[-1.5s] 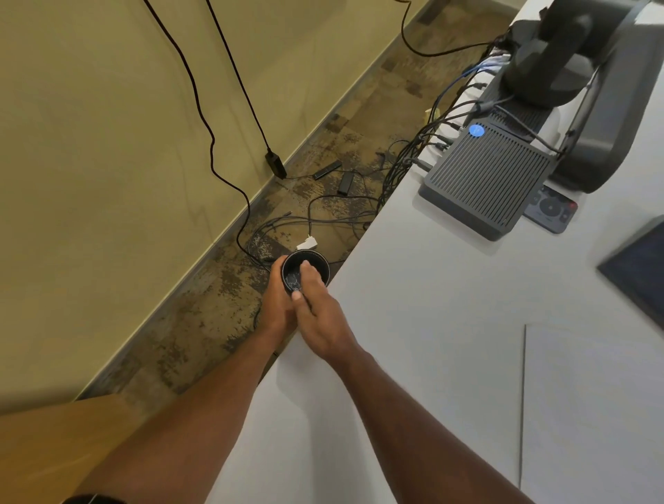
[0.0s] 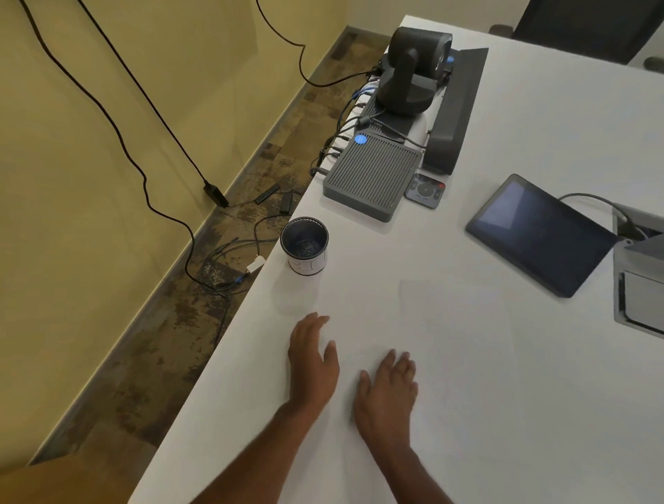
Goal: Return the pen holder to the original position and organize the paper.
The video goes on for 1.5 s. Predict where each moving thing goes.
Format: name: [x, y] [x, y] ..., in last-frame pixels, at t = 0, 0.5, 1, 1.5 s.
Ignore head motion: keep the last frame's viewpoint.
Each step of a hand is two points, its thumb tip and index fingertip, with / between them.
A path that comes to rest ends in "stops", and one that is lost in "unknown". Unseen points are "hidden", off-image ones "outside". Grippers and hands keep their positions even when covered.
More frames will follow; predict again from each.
white sheet of paper: [461, 355] [406, 361] [375, 344] [375, 344]
small metal pencil sharpener: hidden [466, 341] [466, 341] [440, 332]
left hand: [331, 344]/[326, 317] [346, 377]/[338, 342] [330, 369]/[324, 331] [336, 372]/[329, 333]
right hand: [370, 372]/[397, 354] [390, 400]/[407, 370] [427, 365]/[444, 346] [444, 337]/[446, 349]

